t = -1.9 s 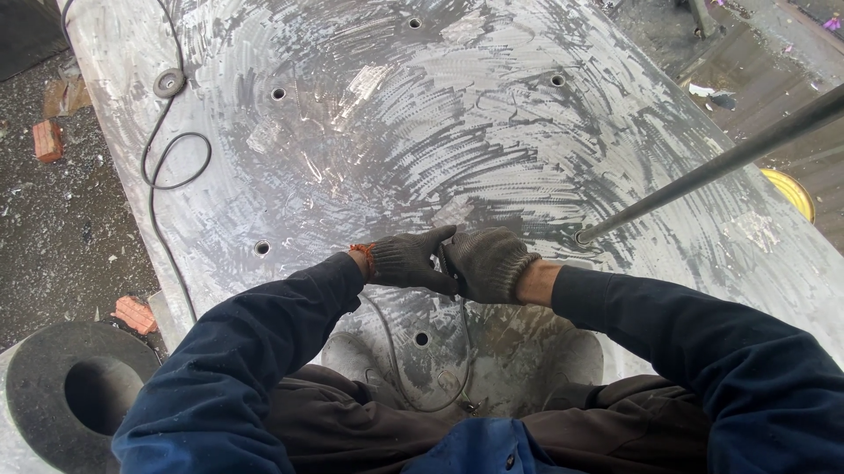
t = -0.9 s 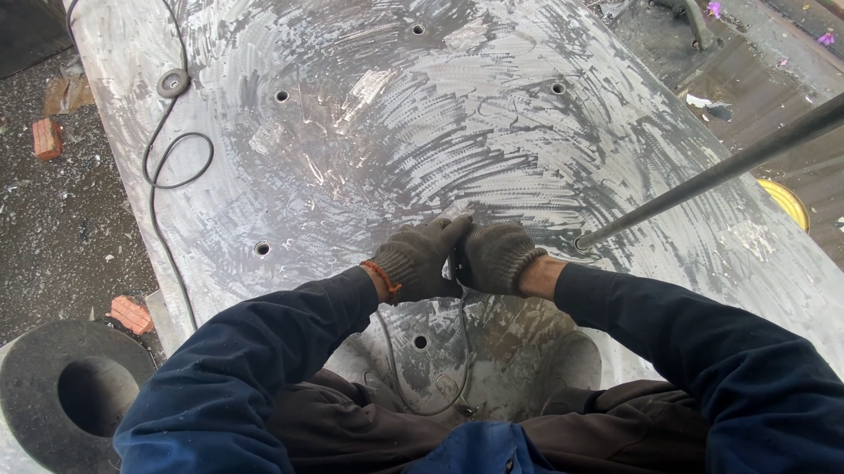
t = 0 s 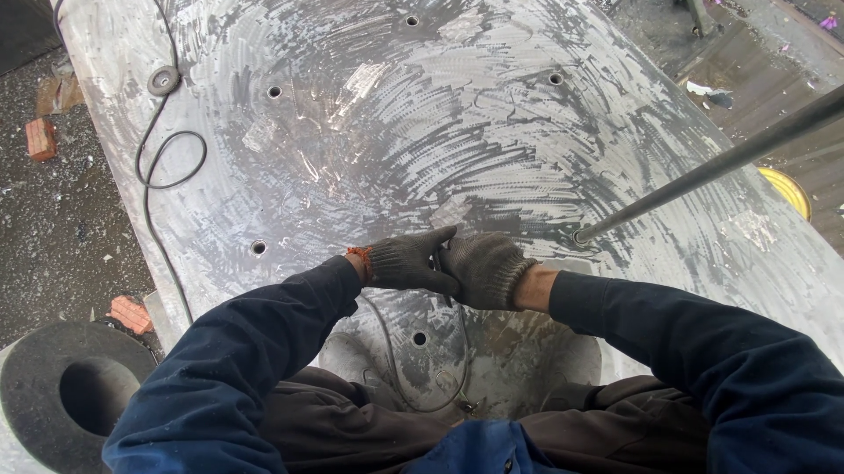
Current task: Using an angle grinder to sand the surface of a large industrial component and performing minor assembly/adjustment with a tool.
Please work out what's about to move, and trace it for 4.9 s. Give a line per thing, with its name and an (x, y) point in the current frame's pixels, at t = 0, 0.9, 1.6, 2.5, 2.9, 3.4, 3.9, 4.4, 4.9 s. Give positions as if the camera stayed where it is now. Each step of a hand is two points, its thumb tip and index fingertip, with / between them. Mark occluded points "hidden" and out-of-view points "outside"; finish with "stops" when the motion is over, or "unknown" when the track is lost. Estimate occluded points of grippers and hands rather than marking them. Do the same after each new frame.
corded angle grinder with sanding disc: (451, 270) (454, 261) (453, 262) (452, 266) (452, 267) (459, 264) (459, 270) (469, 241) (459, 218)
left hand: (453, 292)/(450, 229) (456, 294)/(452, 212) (462, 294)/(456, 222) (462, 302)/(464, 215) (459, 300)/(452, 220) (465, 298)/(455, 214) (466, 309)/(468, 216) (460, 289)/(443, 206) (462, 305)/(452, 255)
right hand: (445, 289)/(454, 263) (452, 285)/(459, 264) (450, 284)/(459, 263) (452, 279)/(463, 266) (448, 287)/(457, 261) (452, 284)/(465, 257) (463, 276)/(474, 261) (470, 245)/(484, 228) (467, 228)/(473, 214)

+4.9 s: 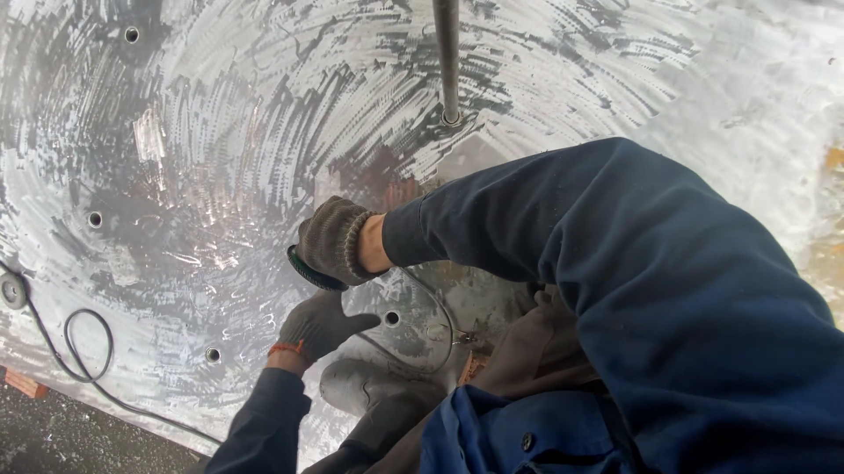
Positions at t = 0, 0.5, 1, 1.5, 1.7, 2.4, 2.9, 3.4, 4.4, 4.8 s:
corded angle grinder with sanding disc: (318, 263) (325, 265) (306, 282) (306, 300) (310, 299) (306, 295) (297, 303) (294, 316) stops
left hand: (380, 329)/(349, 284) (382, 316)/(355, 283) (267, 277)/(266, 250) (299, 320)/(270, 244) (308, 327)/(284, 248) (303, 320)/(267, 251) (308, 334)/(266, 255) (287, 343)/(263, 270) (308, 345)/(256, 267) (301, 345)/(257, 271)
right hand: (333, 265)/(328, 248) (334, 270)/(332, 250) (312, 286)/(321, 265) (328, 305)/(326, 287) (329, 304)/(329, 284) (321, 296)/(314, 275) (312, 309)/(315, 288) (310, 329)/(305, 308) (308, 312)/(308, 288) (309, 315)/(304, 287)

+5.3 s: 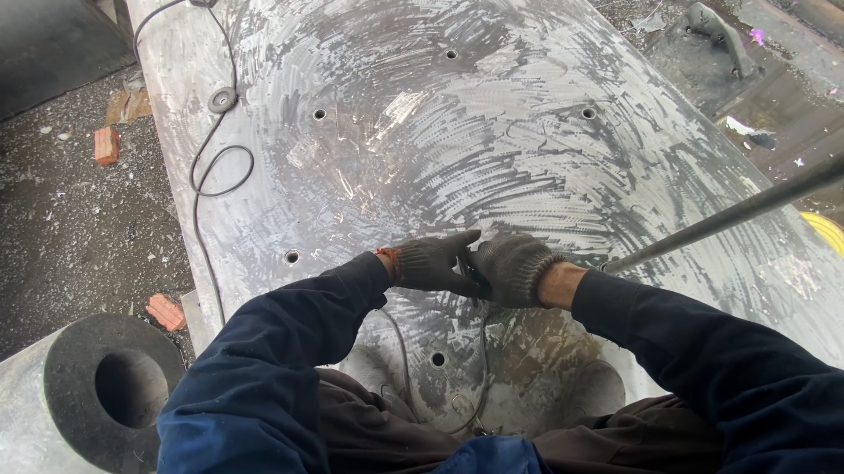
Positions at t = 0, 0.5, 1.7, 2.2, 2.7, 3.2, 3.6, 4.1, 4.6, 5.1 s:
left hand: (477, 296)/(473, 232) (477, 295)/(470, 221) (478, 291)/(473, 228) (469, 303)/(476, 253) (481, 315)/(489, 230) (474, 293)/(474, 251) (484, 308)/(488, 236) (476, 269)/(466, 243) (471, 289)/(473, 235) (477, 271)/(467, 227)

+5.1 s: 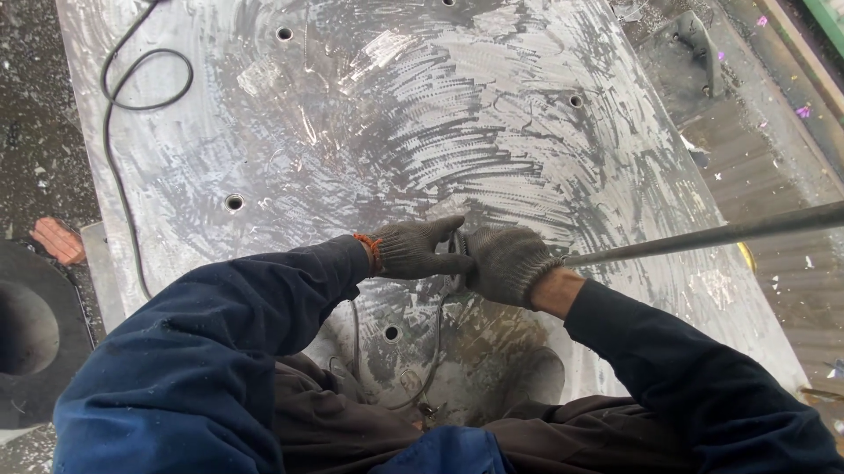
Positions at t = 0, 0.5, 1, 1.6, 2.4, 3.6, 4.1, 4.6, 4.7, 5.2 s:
left hand: (467, 268)/(457, 215) (466, 278)/(469, 216) (464, 278)/(470, 219) (463, 278)/(468, 219) (455, 261)/(466, 209) (434, 213)/(455, 179) (449, 262)/(480, 206) (474, 278)/(476, 206) (480, 289)/(489, 211) (483, 287)/(491, 216)

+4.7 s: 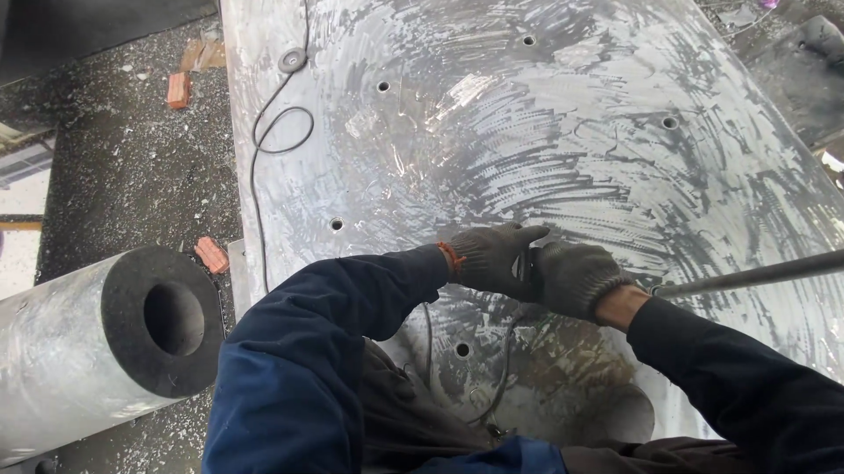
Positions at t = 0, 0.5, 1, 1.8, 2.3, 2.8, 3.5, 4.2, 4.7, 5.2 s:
left hand: (536, 305)/(545, 227) (538, 302)/(547, 232) (522, 312)/(549, 235) (519, 314)/(559, 239) (516, 308)/(553, 237) (519, 311)/(553, 237) (521, 310)/(554, 238) (520, 308)/(554, 237) (522, 307)/(553, 239) (522, 288)/(515, 242)

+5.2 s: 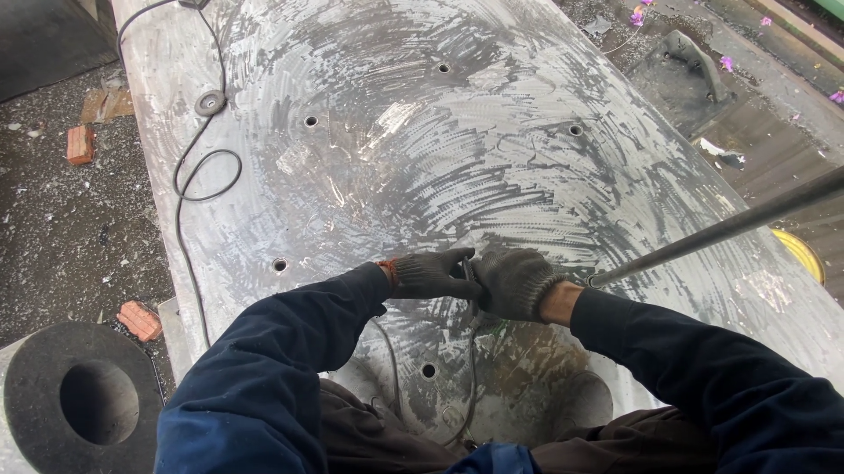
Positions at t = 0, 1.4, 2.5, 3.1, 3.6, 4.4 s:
left hand: (476, 292)/(465, 248) (478, 302)/(486, 240) (474, 305)/(472, 239) (475, 290)/(474, 228) (479, 302)/(479, 244) (484, 305)/(472, 251)
right hand: (474, 297)/(486, 274) (486, 276)/(481, 263) (480, 295)/(471, 274) (481, 285)/(475, 267) (482, 285)/(486, 268) (489, 285)/(487, 264)

